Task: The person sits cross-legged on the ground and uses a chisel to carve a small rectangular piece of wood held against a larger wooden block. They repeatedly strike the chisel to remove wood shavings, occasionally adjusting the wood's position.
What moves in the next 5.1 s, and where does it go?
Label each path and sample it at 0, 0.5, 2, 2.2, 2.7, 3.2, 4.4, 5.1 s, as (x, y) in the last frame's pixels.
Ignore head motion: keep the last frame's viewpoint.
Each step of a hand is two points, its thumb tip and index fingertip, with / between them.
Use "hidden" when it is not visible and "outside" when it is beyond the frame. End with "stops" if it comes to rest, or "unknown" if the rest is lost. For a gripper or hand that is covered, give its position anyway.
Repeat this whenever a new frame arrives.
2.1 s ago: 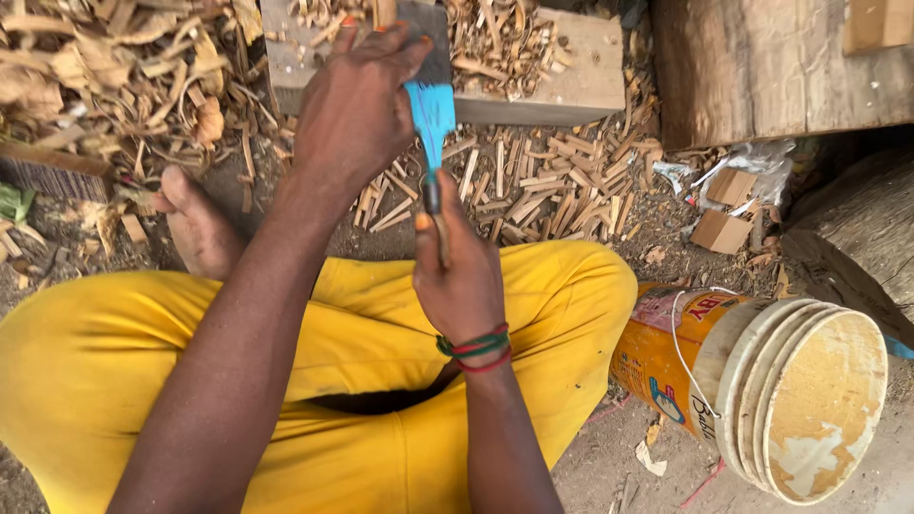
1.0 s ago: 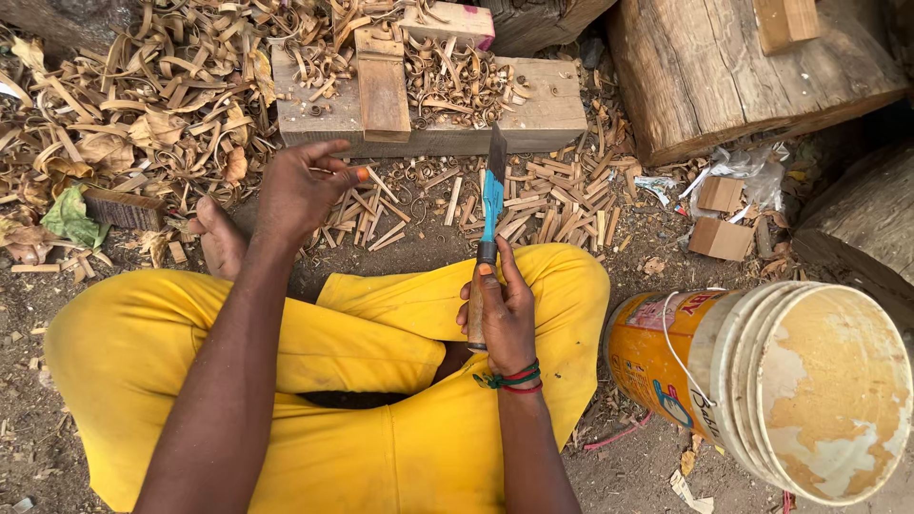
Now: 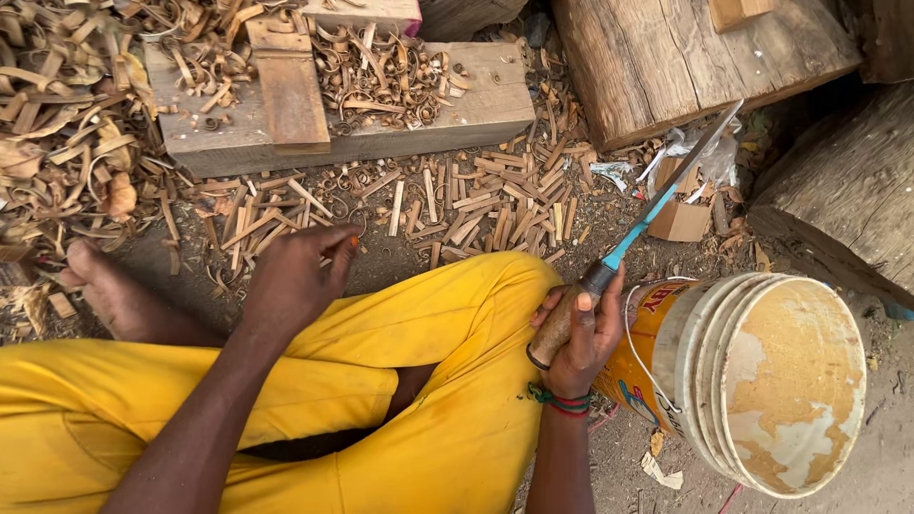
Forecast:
wide chisel with blue blade and wooden handle: (636, 233) (634, 217) (629, 219) (607, 218) (538, 186) (499, 189) (403, 209) (369, 231)
small thin wooden stick: hidden hidden (318, 165) (313, 157) (301, 144) (265, 106) (291, 100) (290, 84)
left hand: (355, 247)/(363, 231) (426, 238)/(440, 224) (313, 152)/(326, 122) (303, 143)/(317, 110) (287, 127)/(296, 104) (264, 104)/(245, 66) (310, 148)/(292, 87) (293, 130)/(297, 96)
right hand: (583, 293)/(612, 250) (590, 287)/(601, 247) (571, 280)/(600, 244) (550, 276)/(595, 243) (498, 261)/(543, 227) (472, 274)/(507, 230) (407, 292)/(432, 246) (375, 318)/(396, 272)

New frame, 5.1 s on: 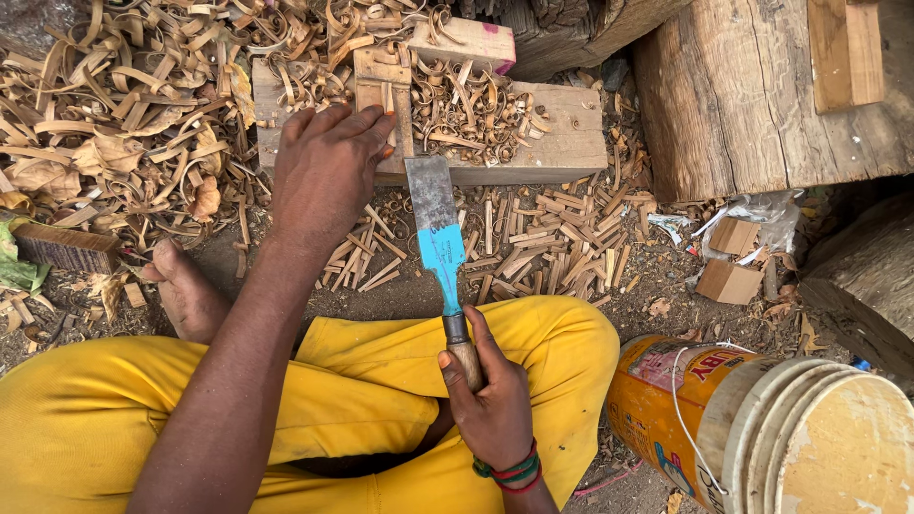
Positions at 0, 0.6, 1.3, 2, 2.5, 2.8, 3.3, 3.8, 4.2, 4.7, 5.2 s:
wide chisel with blue blade and wooden handle: (444, 266) (421, 270) (418, 265) (418, 264) (415, 262) (425, 245) (419, 184) (441, 274) (434, 272) (425, 268) (423, 264)
left hand: (382, 154)/(391, 122) (361, 171)/(390, 117) (361, 167)/(389, 118) (364, 170)/(388, 119) (361, 168)/(387, 117) (410, 254)/(407, 209) (400, 198)/(418, 150) (377, 168)/(390, 129) (375, 173)/(399, 134) (365, 175)/(399, 133) (366, 169)/(396, 128)
right hand: (442, 356)/(465, 309) (417, 367)/(442, 303) (417, 358)/(433, 305) (418, 358)/(434, 305) (415, 358)/(432, 299) (411, 362)/(430, 304) (396, 292)/(417, 236) (435, 366)/(456, 320) (427, 366)/(449, 310) (424, 359)/(441, 305) (425, 363)/(443, 304)

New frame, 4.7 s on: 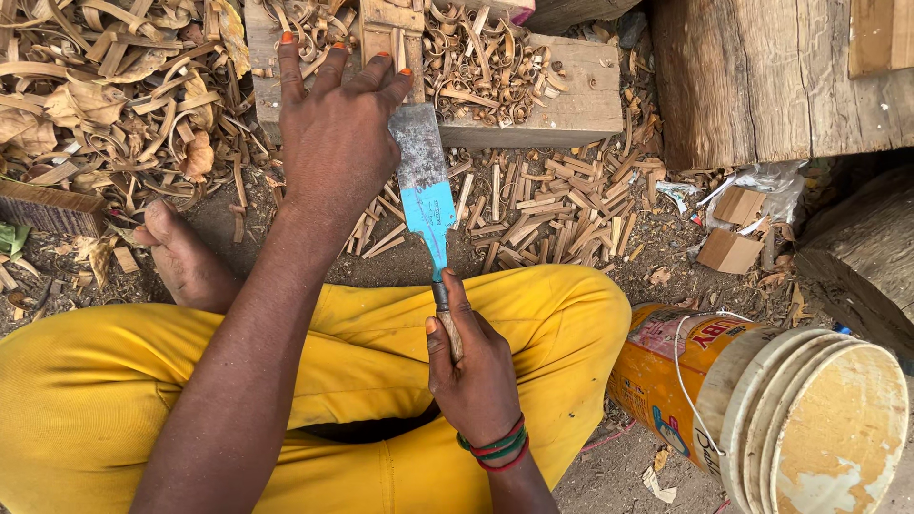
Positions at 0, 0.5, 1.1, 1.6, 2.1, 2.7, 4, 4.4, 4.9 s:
wide chisel with blue blade and wooden handle: (433, 228) (430, 225) (438, 225) (413, 178) (435, 195) (457, 223) (446, 223) (452, 223) (449, 232)
left hand: (365, 125)/(404, 79) (366, 119)/(401, 74) (425, 194)/(422, 148) (410, 139)/(423, 101) (369, 155)/(408, 131) (401, 122)/(407, 95) (380, 114)/(404, 88) (377, 117)/(400, 96) (364, 119)/(403, 85)
right hand: (430, 323)/(448, 268) (431, 327)/(450, 267) (424, 328)/(443, 264) (397, 275)/(415, 219) (420, 271)/(450, 210) (442, 313)/(462, 264) (433, 328)/(461, 265) (437, 325)/(463, 268) (444, 335)/(463, 278)

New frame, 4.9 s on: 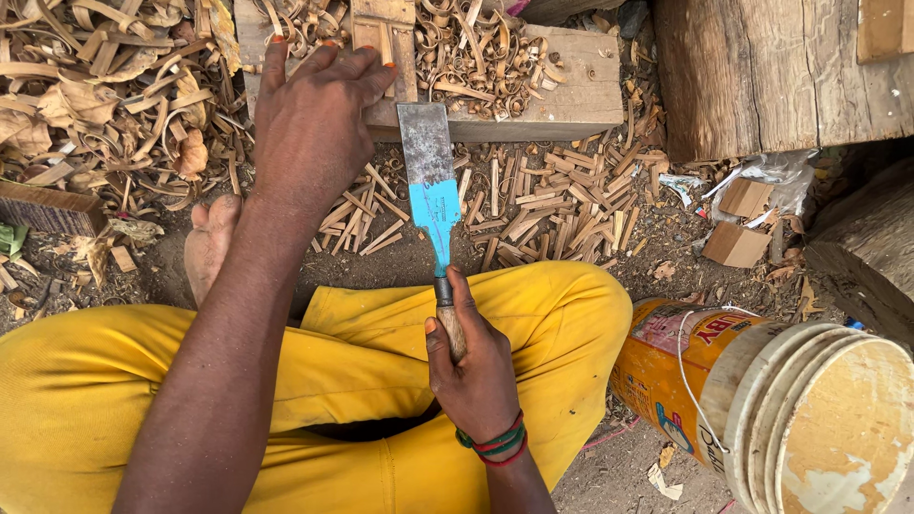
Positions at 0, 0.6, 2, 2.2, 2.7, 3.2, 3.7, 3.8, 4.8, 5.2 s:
wide chisel with blue blade and wooden handle: (437, 221) (418, 216) (465, 174) (464, 210) (425, 227) (411, 223) (412, 220) (411, 220) (408, 159) (450, 187)
small thin wooden stick: (386, 50) (383, 42) (387, 70) (387, 70) (381, 46) (383, 47) (384, 49) (384, 49) (393, 72) (397, 82)
left hand: (349, 107)/(388, 71) (351, 112)/(385, 70) (317, 105)/(357, 65) (344, 100)/(373, 67) (358, 119)/(389, 72) (355, 121)/(389, 72) (355, 119)/(387, 71) (354, 117)/(387, 70) (400, 125)/(396, 105) (327, 123)/(365, 89)
right hand: (434, 325)/(453, 268) (417, 326)/(437, 263) (438, 282)/(475, 219) (454, 319)/(481, 256) (428, 328)/(444, 278) (415, 330)/(431, 275) (417, 325)/(429, 270) (418, 328)/(430, 270) (391, 244)/(403, 186) (441, 283)/(455, 233)

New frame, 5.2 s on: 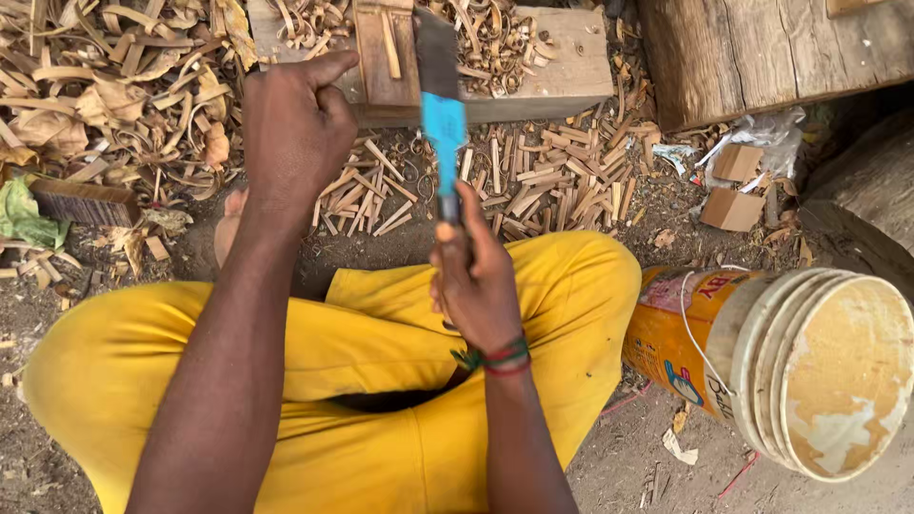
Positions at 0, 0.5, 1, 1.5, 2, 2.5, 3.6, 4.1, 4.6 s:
wide chisel with blue blade and wooden handle: (444, 143) (435, 175) (425, 166) (408, 122) (427, 183) (424, 179) (406, 113) (469, 181) (449, 183)
small thin wooden stick: (390, 46) (378, 28) (382, 33) (382, 33) (382, 33) (382, 33) hidden (393, 25) (385, 26)
left hand: (327, 87)/(361, 54) (346, 73)/(373, 33) (400, 134)/(399, 108) (367, 100)/(388, 55) (357, 98)/(367, 62) (352, 96)/(368, 54) (364, 88)/(395, 48) (391, 89)/(408, 58) (373, 91)/(402, 66)
right hand: (441, 233)/(452, 190) (441, 267)/(454, 222) (421, 257)/(432, 201) (412, 214)/(425, 166) (437, 272)/(447, 228) (438, 275)/(446, 226) (408, 209)/(423, 155) (461, 268)/(481, 224) (448, 269)/(465, 222)

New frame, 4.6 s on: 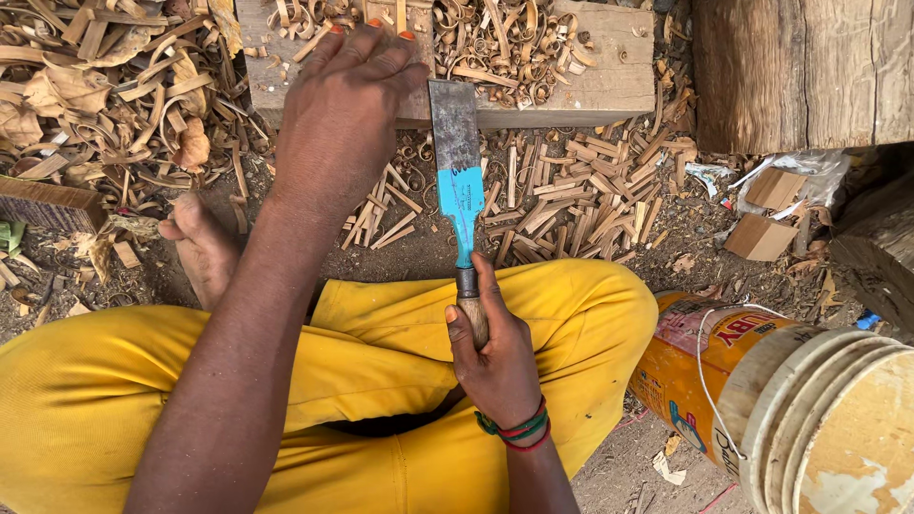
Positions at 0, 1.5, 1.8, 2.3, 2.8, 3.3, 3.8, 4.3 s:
wide chisel with blue blade and wooden handle: (461, 211) (434, 216) (434, 217) (435, 216) (444, 210) (449, 203) (441, 203) (427, 195)
left hand: (382, 97)/(418, 70) (377, 106)/(407, 16) (375, 103)/(407, 15) (374, 107)/(407, 17) (373, 105)/(402, 17) (366, 95)/(395, 17) (365, 77)/(395, 11) (477, 195)/(544, 150)
right hand: (453, 311)/(476, 256) (435, 327)/(452, 267) (436, 327)/(452, 269) (438, 326)/(453, 271) (454, 304)/(466, 262) (466, 294)/(471, 273) (450, 300)/(458, 258) (425, 311)/(442, 251)

